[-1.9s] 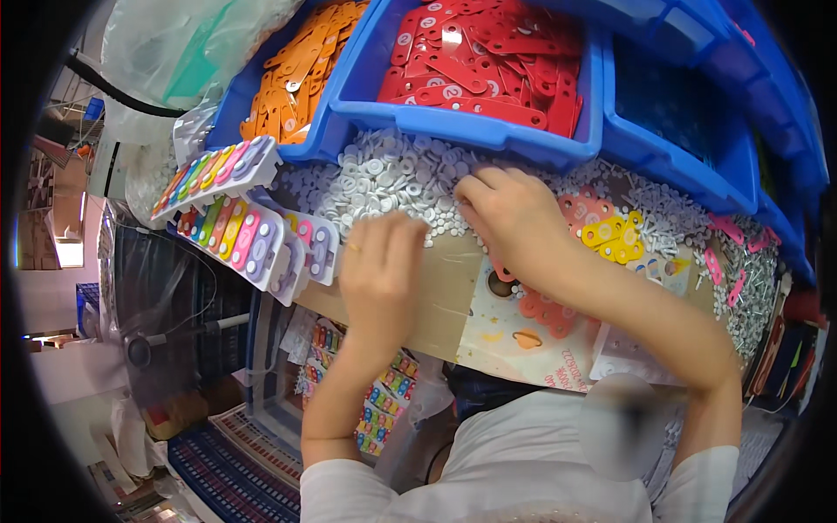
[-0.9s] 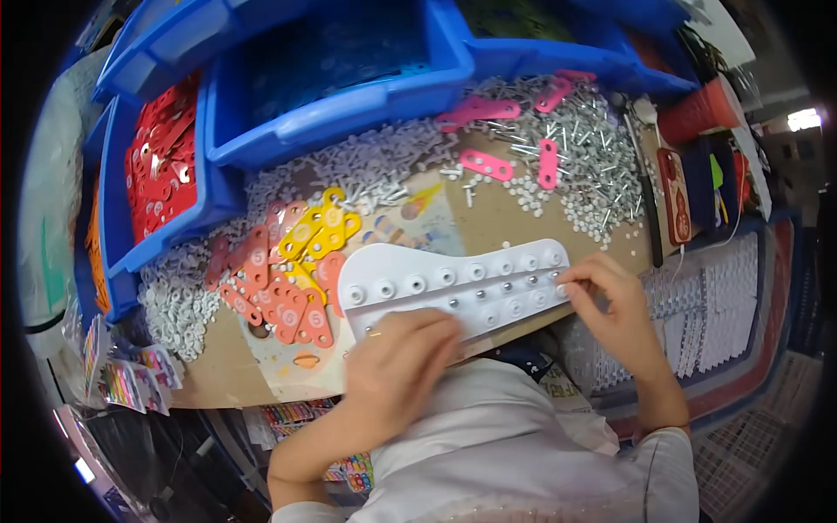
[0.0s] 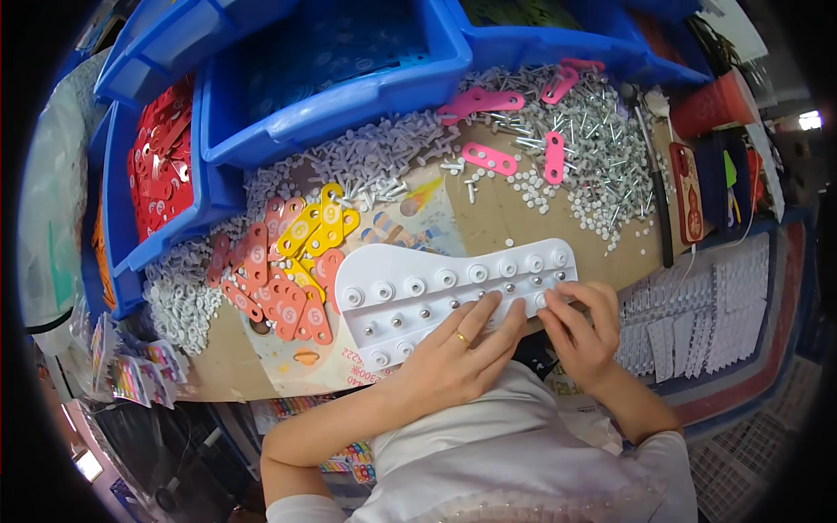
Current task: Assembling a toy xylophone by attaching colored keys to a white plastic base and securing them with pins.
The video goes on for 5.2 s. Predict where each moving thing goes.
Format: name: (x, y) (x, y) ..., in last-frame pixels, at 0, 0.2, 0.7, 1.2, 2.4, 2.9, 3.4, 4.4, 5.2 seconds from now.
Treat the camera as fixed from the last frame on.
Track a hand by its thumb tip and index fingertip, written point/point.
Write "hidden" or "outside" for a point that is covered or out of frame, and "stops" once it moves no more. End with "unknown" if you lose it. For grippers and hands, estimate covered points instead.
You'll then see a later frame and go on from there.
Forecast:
white xylophone base: (455, 301) (455, 300) (457, 302) (433, 298) (452, 287) (452, 287) (451, 299) stops
left hand: (490, 349)/(512, 320) (497, 351)/(513, 329) (509, 365)/(523, 335) (202, 275)/(200, 263) (403, 334)/(406, 321) (186, 299)/(179, 298) (510, 339)/(535, 305) (427, 190)/(441, 170) (118, 241)/(115, 241)
right hand: (543, 311)/(548, 298) (548, 310)/(555, 298) (550, 302)/(553, 287) (496, 322)/(485, 310) (435, 345)/(424, 327) (512, 293)/(517, 279) (562, 296)/(567, 285) (491, 199)/(487, 188) (233, 185)/(209, 184)

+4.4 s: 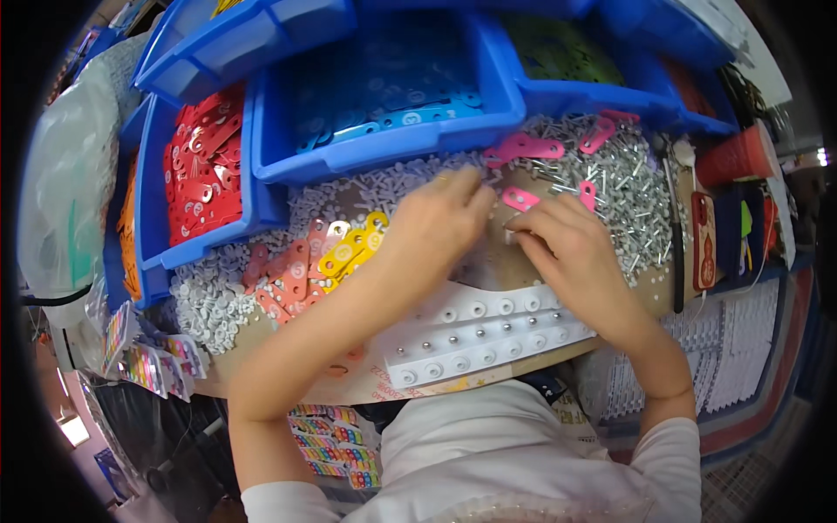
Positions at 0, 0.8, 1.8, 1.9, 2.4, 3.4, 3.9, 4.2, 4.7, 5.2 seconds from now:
orange key 1: hidden hidden (270, 303) (355, 351) (358, 341) (400, 341) (399, 349) (401, 345) (407, 337) (399, 354)
red key 2: hidden hidden (373, 261) (451, 329) (422, 347) (420, 328) (428, 330) (427, 345) stops
left hand: (467, 225)/(482, 207) (145, 230)/(142, 229) (257, 318)/(257, 294) (330, 353)/(326, 334) (339, 359)/(334, 343) (406, 302)/(405, 289) (417, 313)/(414, 300) (413, 299)/(408, 291) (414, 308)/(408, 297) (383, 268)/(385, 241)
right hand: (526, 240)/(524, 230) (285, 203)/(260, 200) (402, 248)/(391, 223) (467, 285)/(462, 268) (430, 311)/(430, 300) (433, 387)/(417, 373) (440, 382)/(427, 376) (417, 383)/(407, 365) (413, 387)/(406, 376) (455, 336)/(444, 298)

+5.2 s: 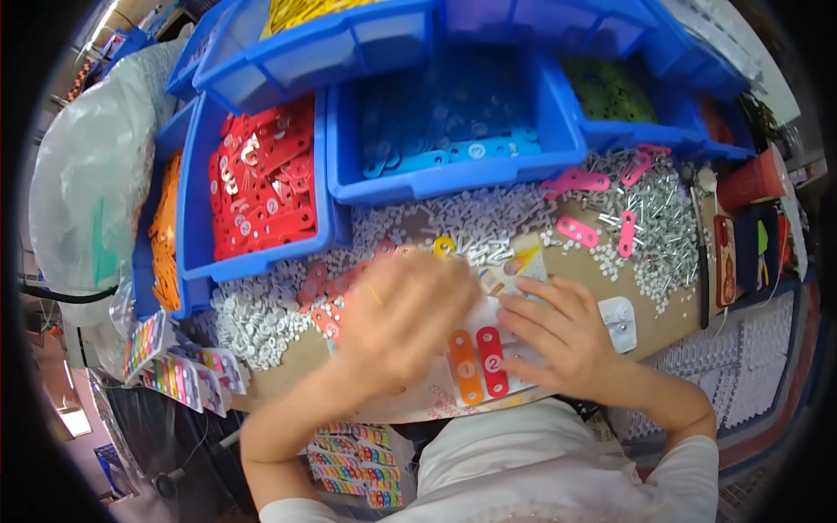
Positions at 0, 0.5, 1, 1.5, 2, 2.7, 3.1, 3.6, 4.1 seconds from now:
blue key 3: hidden hidden hidden hidden (480, 266) (519, 356) stops
green key 4: hidden hidden hidden (603, 115) (659, 203) (571, 337) (542, 352) stops
left hand: (458, 292)/(465, 267) (444, 136)/(425, 131) (443, 149)/(426, 145) (436, 140)/(428, 131) (421, 249)/(423, 227) (518, 327)/(521, 320) (518, 386)/(516, 329) (462, 349)/(462, 326) (369, 292)/(367, 279)
right hand: (513, 356)/(508, 321) (612, 108)/(610, 101) (581, 128)/(588, 105) (598, 125)/(594, 113) (678, 192)/(676, 162) (577, 375)/(581, 367) (556, 388)/(550, 385) (530, 288)/(520, 277) (466, 282)/(442, 270)

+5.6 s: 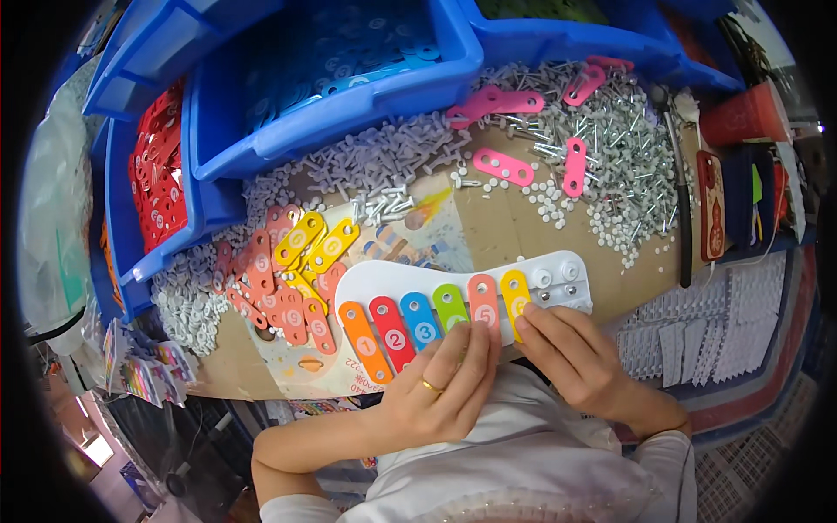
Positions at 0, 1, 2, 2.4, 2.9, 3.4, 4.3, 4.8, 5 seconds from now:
pink key 7: (504, 167) (519, 161) (477, 155) (473, 239) (512, 271) (520, 226) (547, 293) stops
pink key: (574, 166) (571, 151) (568, 142) stops
purple key: hidden hidden (666, 121) (650, 130) (645, 136) (666, 146) (575, 290) (620, 292) (582, 292)
left hand: (471, 354)/(487, 335) (478, 196)/(499, 162) (456, 169)/(467, 143) (446, 245)/(448, 217) (482, 284)/(495, 252) (493, 276)/(513, 248) (538, 347)/(552, 320) (519, 362)/(539, 336) (532, 358)/(557, 331)
right hand: (531, 343)/(526, 323) (564, 186)/(573, 157) (668, 121)/(666, 117) (658, 122)/(658, 104) (660, 133)/(648, 126) (668, 153)/(666, 135) (588, 318)/(586, 307) (625, 289)/(632, 277) (576, 274)/(573, 264)

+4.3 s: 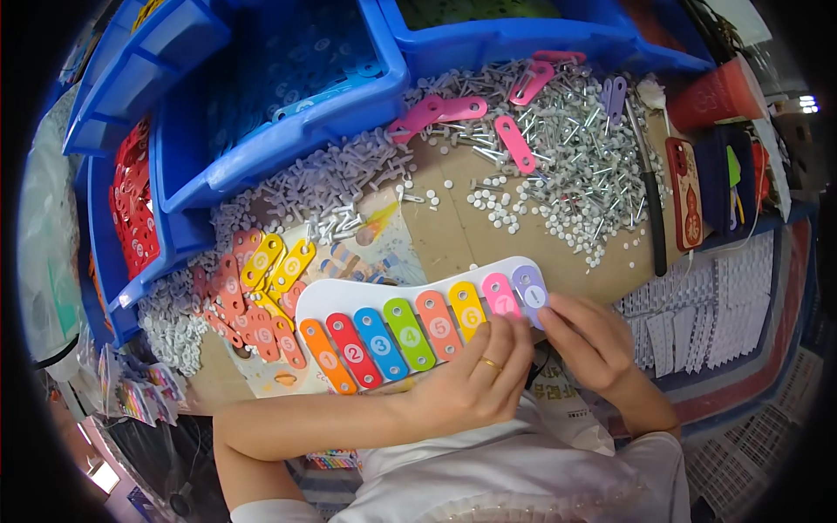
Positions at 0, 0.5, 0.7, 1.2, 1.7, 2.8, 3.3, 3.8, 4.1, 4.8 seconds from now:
purple key: (532, 295) (577, 296) (536, 298) (531, 294) (526, 287) stops
white plastic pin: hidden hidden hidden hidden hidden (362, 305) (333, 322) stops
left hand: (501, 353)/(514, 326) (482, 369)/(500, 343) (496, 365)/(518, 337) (475, 347)/(506, 308) (390, 187)/(394, 169) (302, 297)/(295, 273) (323, 336)/(302, 298) (339, 353)/(326, 330) (322, 313)/(324, 284) (312, 339)/(303, 315)
right hand: (554, 321)/(549, 311) (589, 290)/(594, 278) (535, 278)/(531, 269) (521, 266)/(512, 248) (490, 176)/(496, 167) (394, 297)/(389, 286) (369, 326)/(358, 318) (378, 347)/(362, 329) (392, 311)/(373, 296) (413, 332)/(389, 322)

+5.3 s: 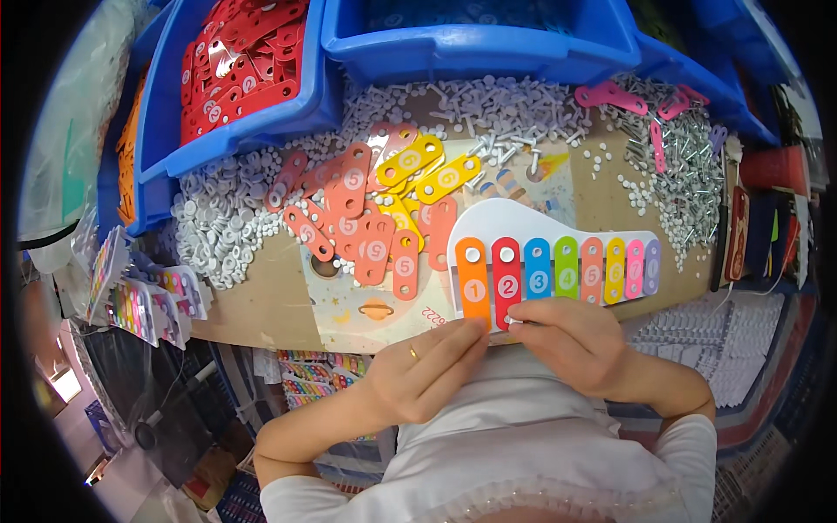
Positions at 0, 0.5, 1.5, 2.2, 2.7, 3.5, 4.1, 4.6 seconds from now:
left hand: (466, 349)/(479, 336) (460, 301)/(476, 276) (523, 269)/(521, 261) (525, 252)/(528, 216) (551, 156)/(555, 139) (527, 323)/(554, 304) (551, 274)/(573, 243) (554, 174)/(559, 163)
right hand: (525, 340)/(522, 331) (537, 305)/(534, 287) (578, 259)/(578, 246) (577, 271)/(574, 257) (591, 153)/(591, 131) (578, 328)/(576, 312) (591, 292)/(595, 269) (616, 166)/(619, 155)

